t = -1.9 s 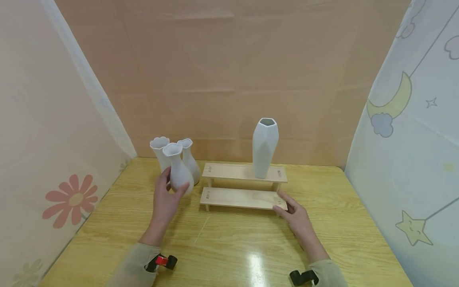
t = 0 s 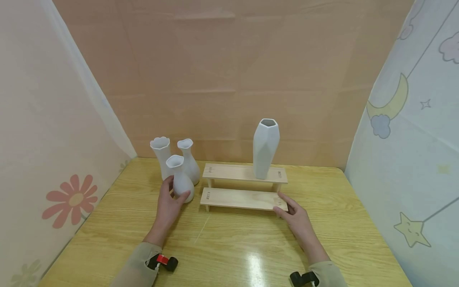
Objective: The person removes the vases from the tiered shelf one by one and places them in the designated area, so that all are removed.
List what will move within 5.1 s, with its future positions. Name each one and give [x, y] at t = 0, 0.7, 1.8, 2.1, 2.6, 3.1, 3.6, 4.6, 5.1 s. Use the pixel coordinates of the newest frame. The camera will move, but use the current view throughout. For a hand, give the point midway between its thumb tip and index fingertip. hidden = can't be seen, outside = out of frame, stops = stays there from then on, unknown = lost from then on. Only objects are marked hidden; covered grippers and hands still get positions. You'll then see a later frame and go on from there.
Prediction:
left hand: [184, 185] [184, 185] [167, 159] [178, 154] [199, 147] [229, 145] [248, 144] [265, 139] [268, 137]

